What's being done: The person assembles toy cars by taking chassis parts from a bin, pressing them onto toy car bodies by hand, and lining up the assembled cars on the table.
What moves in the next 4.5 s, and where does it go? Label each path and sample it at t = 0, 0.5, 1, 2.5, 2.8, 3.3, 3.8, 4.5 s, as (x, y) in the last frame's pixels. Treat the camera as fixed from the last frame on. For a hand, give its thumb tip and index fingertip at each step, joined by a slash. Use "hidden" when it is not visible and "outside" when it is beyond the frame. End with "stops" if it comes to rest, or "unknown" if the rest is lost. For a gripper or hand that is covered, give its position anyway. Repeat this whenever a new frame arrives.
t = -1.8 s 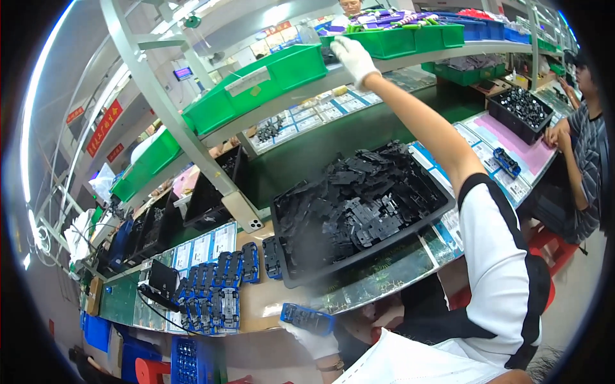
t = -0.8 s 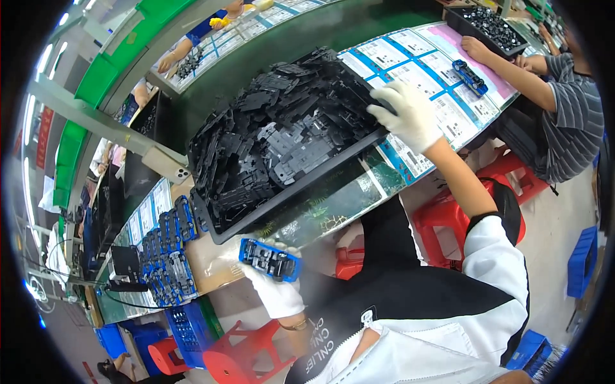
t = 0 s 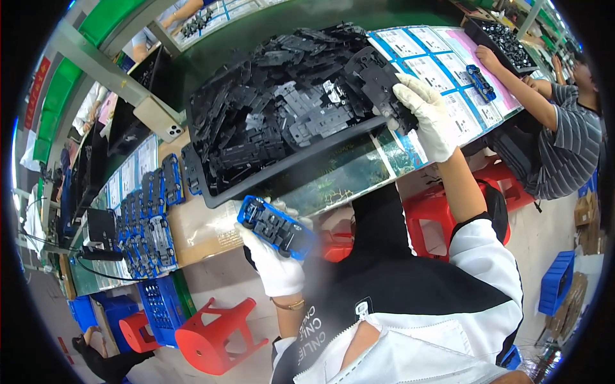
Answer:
blue toy car body: (276, 228) (295, 211) (281, 207) (274, 220) (267, 227) (197, 244) (177, 228) (175, 237)
black chassis plate: (382, 88) (307, 187) (285, 204) (276, 220) (268, 227) (197, 244) (177, 228) (175, 237)
left hand: (237, 226)/(264, 203) (292, 223)/(262, 202) (268, 219)/(263, 202) (252, 219)/(262, 202) (248, 225)/(249, 211) (197, 246)/(193, 239) (180, 227)/(168, 225) (197, 215)/(187, 206)
right hand: (397, 86)/(380, 82) (329, 198)/(308, 172) (303, 226)/(281, 205) (307, 235)/(296, 203) (300, 231)/(290, 209) (294, 238)/(282, 222) (351, 198)/(344, 188) (478, 98)/(496, 85)

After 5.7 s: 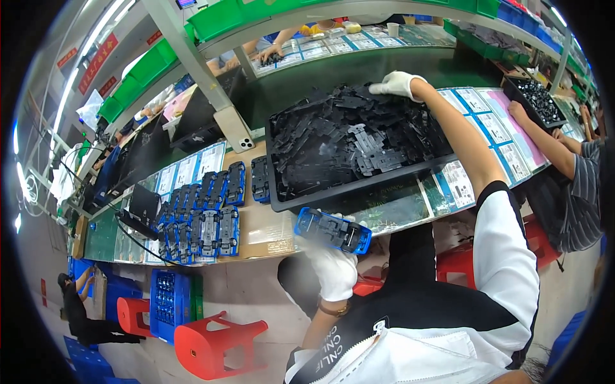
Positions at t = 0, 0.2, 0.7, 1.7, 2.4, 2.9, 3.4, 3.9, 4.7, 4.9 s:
blue toy car body: (332, 230) (329, 232) (336, 229) (344, 217) (368, 238) (363, 238) (360, 231) (347, 229) (338, 230) (338, 226)
black chassis plate: hidden (371, 94) (388, 89) (378, 153) (404, 225) (393, 220) (374, 209) (363, 221) (339, 231) (340, 227)
left hand: (301, 231)/(320, 215) (291, 236)/(314, 216) (309, 231)/(325, 215) (298, 222)/(334, 200) (322, 220)/(368, 207) (326, 221)/(365, 212) (316, 223)/(354, 205) (310, 231)/(335, 205) (328, 225)/(322, 212) (344, 233)/(327, 209)
right hand: (371, 86)/(385, 82) (378, 97)/(381, 92) (396, 107)/(384, 93) (395, 170)/(395, 137) (398, 234)/(401, 224) (394, 213)/(384, 199) (379, 221)/(378, 199) (370, 245)/(375, 206) (358, 239)/(360, 207) (363, 236)/(359, 214)

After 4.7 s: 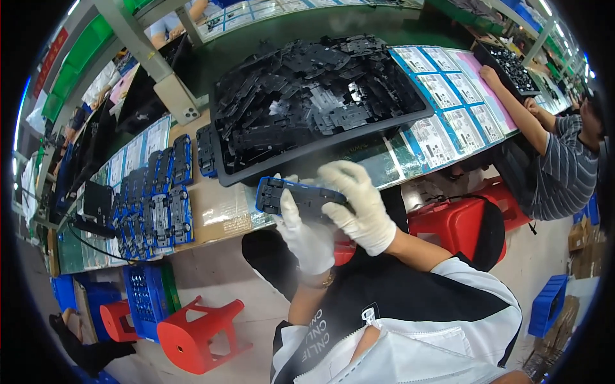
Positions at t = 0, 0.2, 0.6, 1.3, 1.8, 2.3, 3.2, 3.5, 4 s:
blue toy car body: (300, 201) (301, 196) (297, 201) (288, 203) (205, 208) (200, 207) (189, 206) stops
black chassis plate: (302, 201) (302, 196) (298, 201) (287, 204) (205, 208) (200, 207) (188, 205) stops
left hand: (288, 196)/(280, 180) (308, 202)/(284, 176) (283, 195)/(281, 180) (289, 202)/(270, 192) (202, 205)/(187, 206) (216, 213)/(185, 202) (168, 200)/(151, 198) (154, 185)/(128, 182) (154, 170)/(134, 174)
right hand: (324, 209)/(324, 171) (330, 206)/(323, 178) (327, 215)/(319, 185) (313, 215)/(309, 186) (305, 216)/(295, 196) (319, 206)/(311, 190) (330, 179)/(326, 177) (330, 177)/(325, 173) (331, 187)/(322, 178)

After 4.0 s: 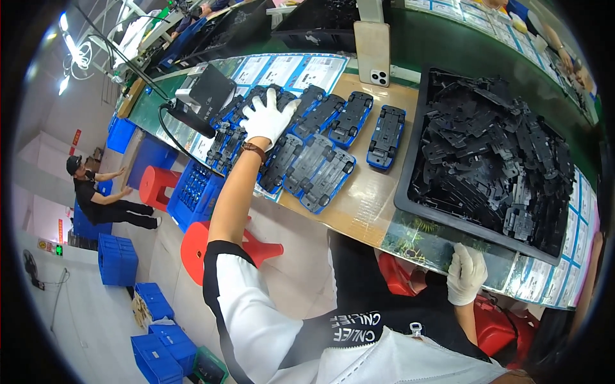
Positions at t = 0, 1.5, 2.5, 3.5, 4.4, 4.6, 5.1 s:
blue toy car with black chassis: (385, 137) (385, 137) (385, 137) (385, 137) (383, 123) (358, 109) (330, 121)
blue toy car with black chassis: (351, 119) (351, 119) (342, 100) (338, 64) (343, 67) stops
blue toy car with black chassis: (321, 116) (321, 116) (322, 98) (323, 61) (317, 69) stops
blue toy car with black chassis: (307, 106) (309, 102) (305, 92) (308, 61) (301, 68) stops
pair of blue toy cars: (272, 102) (281, 67) stops
left hand: (298, 104)/(271, 92) (310, 108)/(301, 92) (350, 122)/(322, 89) (346, 76)/(323, 53) (378, 139)/(377, 113) (355, 119)/(351, 97) (302, 125)/(289, 109)

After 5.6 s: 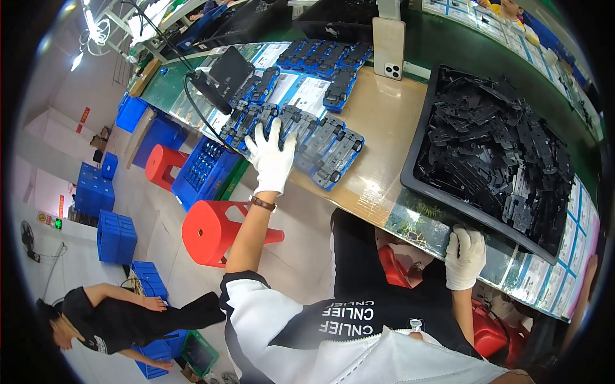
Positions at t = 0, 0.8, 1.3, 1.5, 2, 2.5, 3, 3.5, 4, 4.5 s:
blue toy car body: (320, 144) (320, 144) (320, 144) (316, 143) (307, 140) (297, 137) (261, 123) (256, 126) stops
blue toy car body: (338, 159) (338, 159) (338, 159) (338, 159) (338, 159) (317, 145) (279, 127) (278, 134) stops
black chassis plate: (320, 144) (320, 144) (320, 144) (316, 143) (307, 139) (298, 136) (263, 122) (265, 126) stops
black chassis plate: (338, 159) (338, 159) (338, 159) (338, 159) (338, 159) (318, 144) (279, 127) (278, 134) stops
blue toy car with black chassis: (339, 88) (339, 88) (339, 88) (368, 87) (344, 85) stops
group of blue toy cars: (283, 128) (290, 86) stops
blue toy car with black chassis: (247, 90) (247, 90) (247, 90) (247, 90) (247, 90) (247, 90) (247, 90) (249, 86) (256, 80) (270, 59)
left hand: (294, 139)/(276, 121) (306, 86)/(290, 78) (338, 80)/(321, 68) (386, 106)/(374, 83) (350, 107)/(345, 96) (325, 161)/(319, 134) (288, 140)/(275, 118) (255, 89)/(250, 93) (267, 75)/(262, 82) (276, 54)/(271, 65)

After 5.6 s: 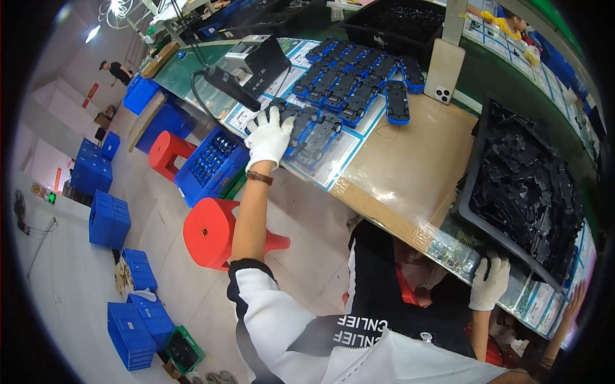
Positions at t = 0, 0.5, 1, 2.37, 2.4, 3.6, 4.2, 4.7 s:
blue toy car body: (302, 131) (302, 131) (302, 131) (302, 131) (302, 131) (279, 111) (272, 109) (272, 109)
blue toy car body: (319, 141) (319, 141) (319, 141) (319, 141) (319, 141) (319, 141) (310, 129) (288, 115)
black chassis plate: (302, 131) (302, 131) (302, 131) hidden hidden (279, 110) (272, 109) (272, 109)
black chassis plate: (319, 141) (319, 141) (319, 141) (319, 141) (319, 141) hidden hidden (288, 114)
blue toy car with black chassis: (266, 115) (271, 102) (278, 92) (293, 71) stops
blue toy car with black chassis: (285, 117) (285, 117) hidden (269, 104) (269, 103) (260, 101) stops
left hand: (291, 122)/(273, 110) (277, 107)/(266, 104) (291, 89)/(271, 94) (274, 109)/(268, 99) (275, 108)/(268, 98) (286, 123)/(285, 106) (307, 132)/(304, 123) (290, 134)/(291, 113)

